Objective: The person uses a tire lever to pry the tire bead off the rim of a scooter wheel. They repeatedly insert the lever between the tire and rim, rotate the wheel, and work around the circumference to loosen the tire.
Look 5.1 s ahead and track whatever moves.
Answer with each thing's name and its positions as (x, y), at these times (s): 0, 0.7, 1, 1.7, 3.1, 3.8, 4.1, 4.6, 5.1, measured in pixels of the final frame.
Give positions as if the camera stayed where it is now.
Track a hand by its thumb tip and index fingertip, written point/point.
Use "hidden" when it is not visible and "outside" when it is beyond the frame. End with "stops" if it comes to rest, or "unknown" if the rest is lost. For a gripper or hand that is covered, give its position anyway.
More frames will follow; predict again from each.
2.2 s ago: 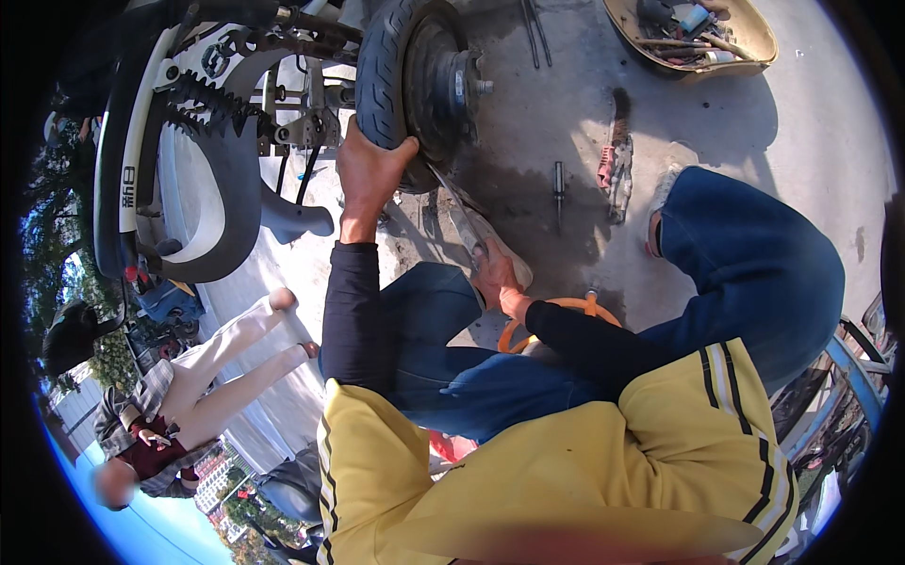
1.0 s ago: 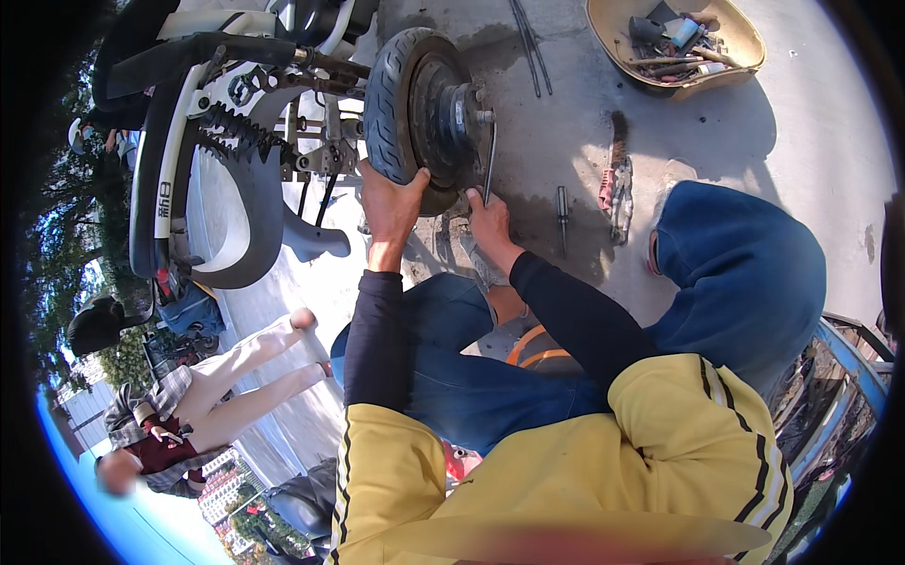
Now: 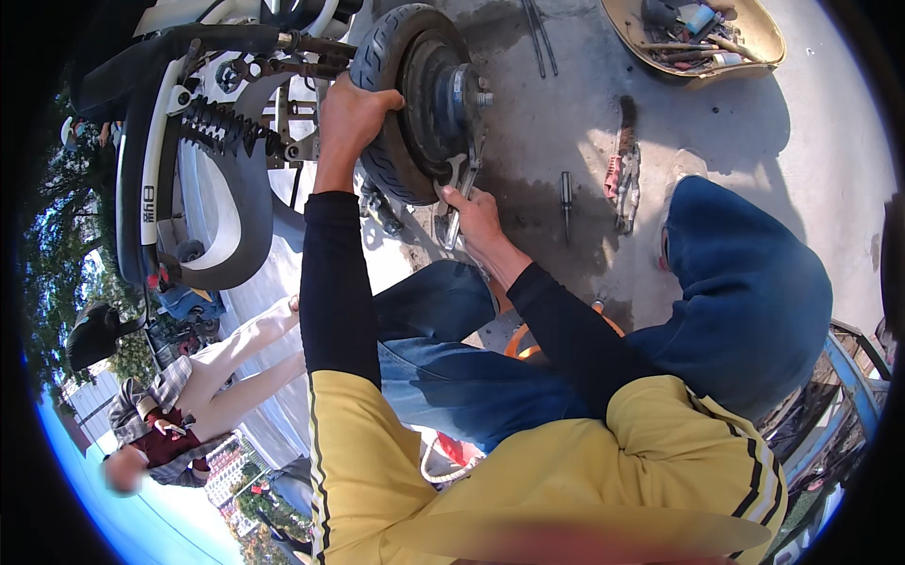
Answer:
scooter wheel with black tire: (413, 103) (417, 101) (416, 104) (414, 112) (419, 95) (419, 102) (417, 100) (422, 90) (418, 84)
steel tire lever: (467, 186) (472, 173) (484, 164) (495, 166) (503, 164) outside (407, 47) (311, 155) (317, 101)
forked metal tool: (454, 181) (459, 189) (455, 185) (473, 203) (566, 216) stops
left hand: (396, 100)/(363, 84) (408, 141)/(375, 124) (404, 131)/(372, 115) (414, 152)/(382, 136) (406, 120)/(350, 116) (412, 125)/(366, 122) (413, 115)/(366, 116) (421, 160)/(373, 156) (440, 174)/(396, 166)
right hand: (446, 187)/(443, 195) (450, 196)/(450, 197) (444, 201)/(445, 203) (463, 208)/(465, 206) (522, 190)/(524, 189) (574, 12)/outside (467, 82)/(475, 84) (378, 179)/(392, 168) (394, 144)/(407, 138)

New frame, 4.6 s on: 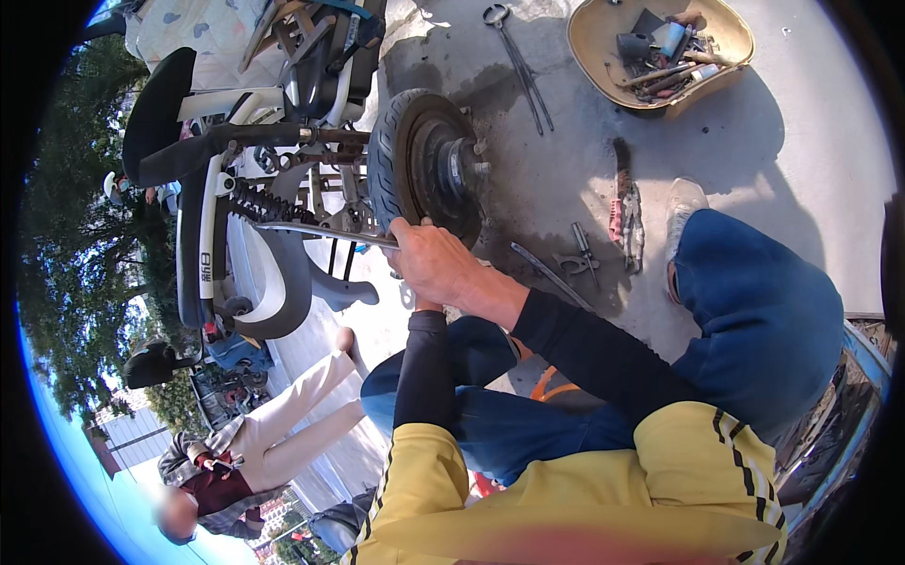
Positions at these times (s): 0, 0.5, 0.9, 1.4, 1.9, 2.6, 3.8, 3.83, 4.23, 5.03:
scooter wheel with black tire: (426, 167) (423, 161) (430, 175) (423, 177) (424, 180) (428, 177) (463, 192) (460, 196) (455, 201) (453, 193)
steel tire lever: (337, 233) (332, 194) (597, 19) (496, 29) (405, 121) (528, 329) stops
left hand: (432, 229)/(392, 228) (450, 239)/(413, 235) (454, 244)/(403, 246) (418, 205)/(373, 213) (416, 175)/(369, 184) (457, 216)/(419, 222) (461, 212)/(465, 205) (457, 210)/(460, 202) (440, 192)/(448, 185) (458, 200)/(467, 199)
right hand: (391, 251)/(403, 240) (396, 224)/(407, 217) (564, 17)/(541, 16) (508, 56)/(491, 63) (455, 137)/(465, 142) (539, 176)/(558, 151) (432, 190)/(444, 129) (436, 207)/(445, 150) (424, 187)/(442, 123) (450, 209)/(457, 183)

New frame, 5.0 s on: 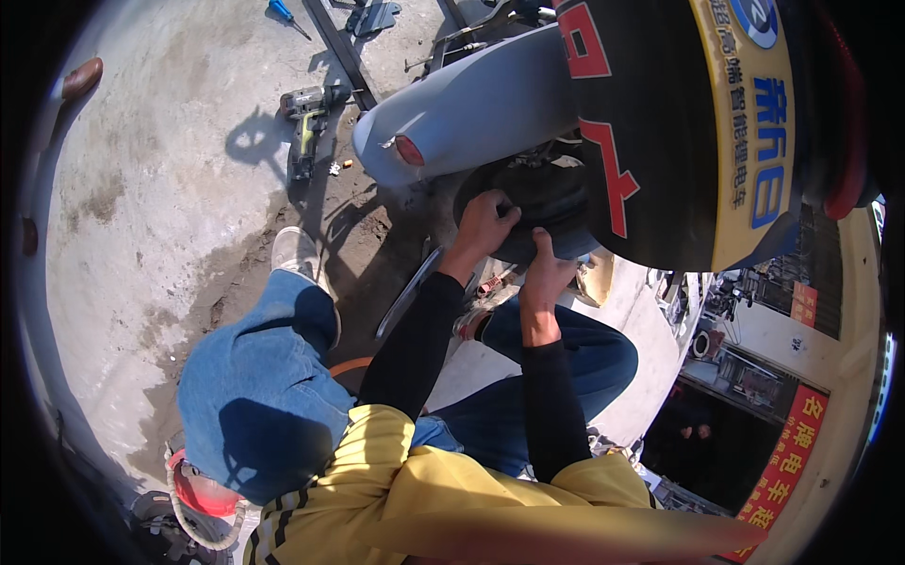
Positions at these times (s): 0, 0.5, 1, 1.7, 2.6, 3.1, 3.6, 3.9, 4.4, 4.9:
scooter wheel with black tire: (530, 209) (540, 210) (546, 212) (538, 210) (536, 204) (545, 190) (533, 165) (585, 212) (580, 202) (575, 218)
left hand: (518, 211)/(507, 208) (507, 210)/(498, 209) (501, 208)/(495, 209) (476, 200)/(484, 203) (477, 196)/(486, 199) (523, 247)/(516, 204) (494, 218)/(492, 177) (552, 227)/(581, 187) (571, 248)/(591, 236) (569, 275)/(598, 262)
right hand: (538, 228)/(553, 222) (512, 232)/(540, 229) (569, 231)/(568, 222) (571, 213)/(588, 206) (588, 197)/(605, 186) (589, 255)/(599, 244) (526, 298)/(523, 276) (590, 312)/(594, 300) (608, 488)/(626, 492) (619, 507)/(622, 512)

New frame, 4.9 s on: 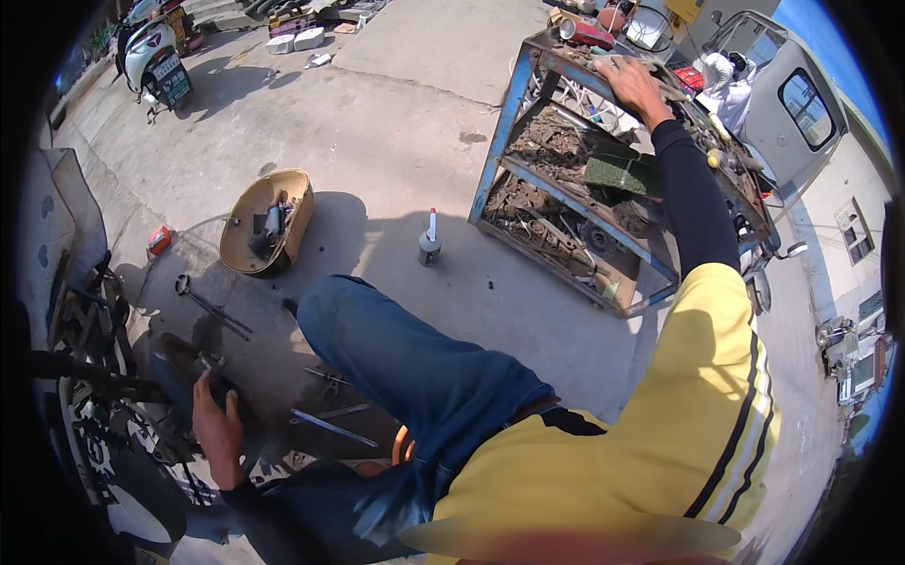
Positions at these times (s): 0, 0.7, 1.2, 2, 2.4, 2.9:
scooter wheel with black tire: (201, 384) (203, 367) (186, 321) hidden hidden hidden
left hand: (228, 395)/(207, 369) (281, 395)/(263, 366) (301, 332)/(278, 327) (162, 268)/(161, 264) (200, 86)/(196, 88) (468, 26)/(472, 26)
right hand: (604, 69)/(617, 55) (651, 93)/(666, 85) (616, 130)/(640, 112) (598, 133)/(620, 113) (592, 144)/(613, 126) (574, 147)/(597, 142)

